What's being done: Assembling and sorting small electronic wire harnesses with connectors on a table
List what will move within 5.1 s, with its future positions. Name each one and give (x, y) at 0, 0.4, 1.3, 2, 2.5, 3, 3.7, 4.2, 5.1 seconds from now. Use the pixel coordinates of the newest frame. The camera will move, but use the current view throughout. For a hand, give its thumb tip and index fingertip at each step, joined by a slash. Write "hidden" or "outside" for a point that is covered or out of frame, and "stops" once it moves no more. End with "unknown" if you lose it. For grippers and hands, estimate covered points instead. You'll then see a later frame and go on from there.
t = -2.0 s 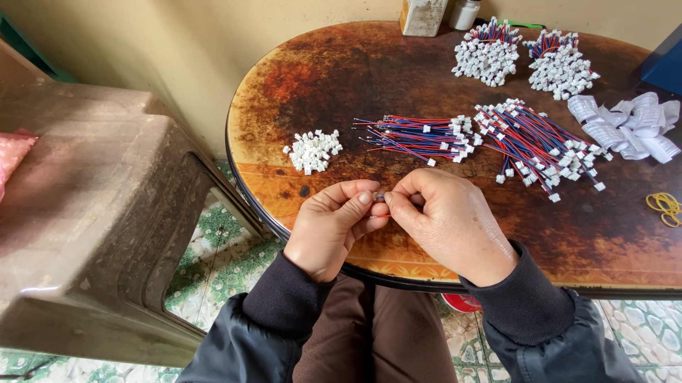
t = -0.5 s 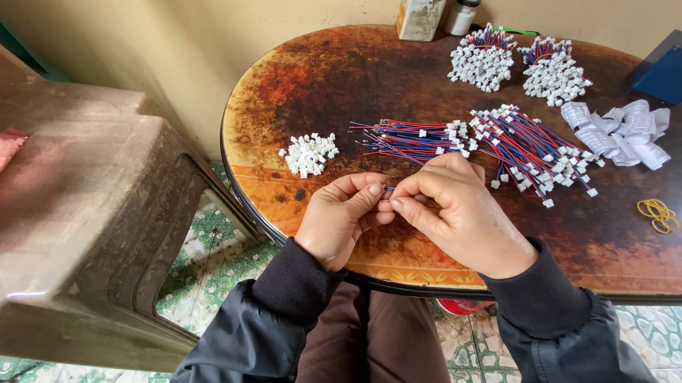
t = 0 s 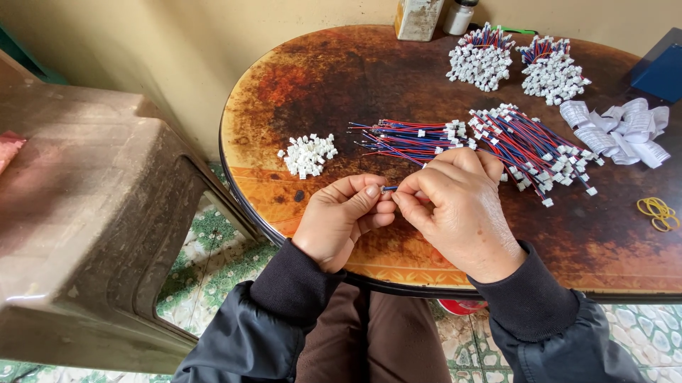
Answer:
red and blue wire harness: (396, 190) (395, 193) (428, 214) (418, 210) stops
red and blue wire harness: hidden hidden (395, 152) (415, 148) (460, 179) (442, 183) (432, 202) (398, 202) (409, 195)
small white connector housing: (380, 189) (382, 191) hidden (381, 211) stops
left hand: (377, 185)/(383, 184) (379, 187)/(386, 185) (388, 199)/(392, 191) (406, 158)/(409, 141) (382, 187)/(416, 138) (377, 277)/(427, 192) (385, 207)/(384, 217) (387, 199)/(387, 203) (377, 194)/(376, 204)
right hand: (398, 190)/(407, 200) (395, 189)/(406, 198) (435, 167)/(435, 162) (429, 154)/(428, 144) (489, 189)/(491, 171) (481, 196)/(477, 172) (478, 207)/(477, 181) (407, 202)/(408, 206) (414, 200)/(409, 193)

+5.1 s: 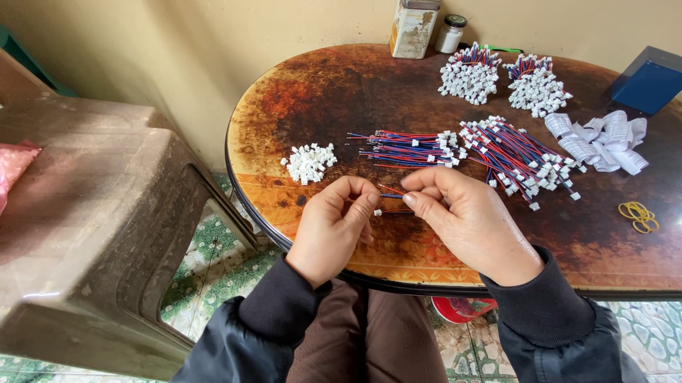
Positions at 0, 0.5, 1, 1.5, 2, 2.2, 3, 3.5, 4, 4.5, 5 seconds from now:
red and blue wire harness: (403, 195) (395, 201) (393, 202) (393, 206) (396, 202) (397, 201) (393, 204) (403, 191) (395, 184) (409, 200) (417, 211)
small white connector housing: hidden hidden hidden hidden hidden hidden hidden hidden hidden (361, 188) (382, 205)
left hand: (374, 194)/(373, 204) (377, 198)/(378, 207) (376, 195)/(383, 202) (380, 198)/(383, 207) (371, 192)/(381, 203) (374, 190)/(383, 202) (380, 200)/(380, 209) (313, 156)/(308, 148) (282, 160)/(283, 158) (360, 189)/(364, 181) (380, 208)/(385, 199)
right hand: (408, 200)/(404, 194) (400, 203)/(401, 212) (403, 201)/(400, 208) (399, 208)/(399, 212) (401, 202)/(400, 208) (402, 204)/(402, 209) (399, 206)/(401, 215) (394, 196)/(398, 205) (383, 187)/(385, 195) (397, 202)/(394, 205) (402, 210)/(405, 216)

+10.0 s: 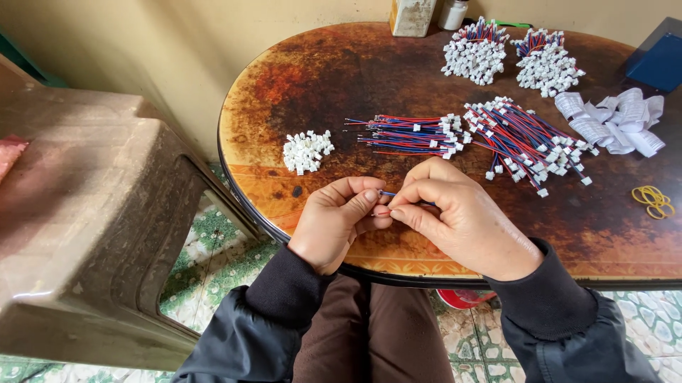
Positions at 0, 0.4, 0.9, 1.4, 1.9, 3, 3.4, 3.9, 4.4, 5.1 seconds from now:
red and blue wire harness: (416, 201) (408, 196) (406, 194) (404, 194) (402, 195) (446, 177) (432, 201) stops
small white connector housing: (379, 193) (379, 192) (380, 193) (378, 193) (379, 193) (409, 173) (389, 198) stops
left hand: (374, 194)/(379, 187) (374, 192)/(380, 187) (373, 195)/(379, 187) (372, 195)/(379, 187) (374, 196)/(381, 188) (387, 208)/(382, 193) (382, 205)/(377, 191) (381, 202)/(379, 192) (379, 203)/(377, 195) (404, 188)/(386, 143)
right hand: (395, 210)/(393, 213) (397, 203)/(398, 204) (399, 194)/(406, 202) (402, 195)/(404, 201) (396, 197)/(402, 201) (425, 177)/(422, 175) (451, 154)/(450, 144) (440, 146)/(441, 141) (428, 147)/(431, 142) (442, 170)/(437, 140)

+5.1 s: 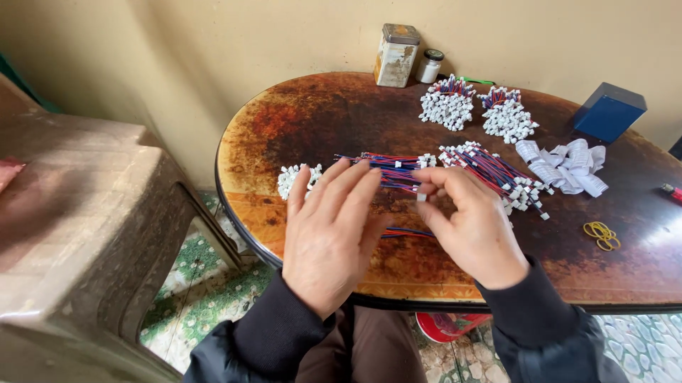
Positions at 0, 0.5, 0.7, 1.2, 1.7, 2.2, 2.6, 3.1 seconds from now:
red and blue wire harness: (392, 187) (400, 231) (398, 215) (365, 229) (372, 221) (370, 222) (374, 217) (371, 222)
left hand: (390, 214)/(376, 176) (389, 232)/(395, 230) (354, 226)/(357, 233) (358, 225)/(359, 225) (355, 219)/(356, 219) (355, 219)/(357, 223) (350, 215)/(352, 222) (357, 220)/(361, 224)
right hand: (421, 201)/(417, 176) (410, 228)/(403, 205) (437, 210)/(433, 189) (372, 227)/(373, 226) (382, 218)/(380, 226) (380, 224)/(376, 229) (380, 216)/(372, 209) (380, 224)/(374, 224)

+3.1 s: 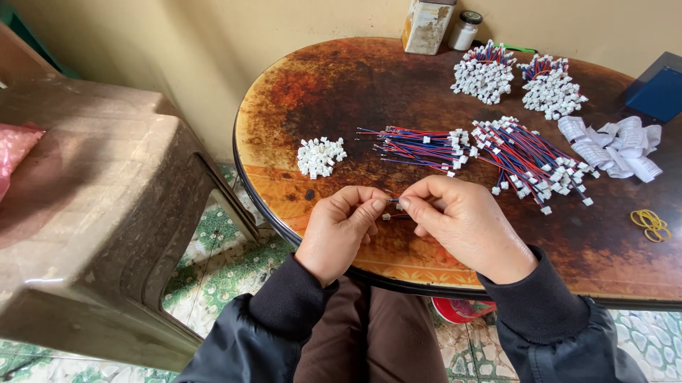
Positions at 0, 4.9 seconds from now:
left hand: (384, 199)/(387, 204) (390, 168)/(389, 155)
right hand: (408, 205)/(402, 205) (374, 141)/(375, 150)

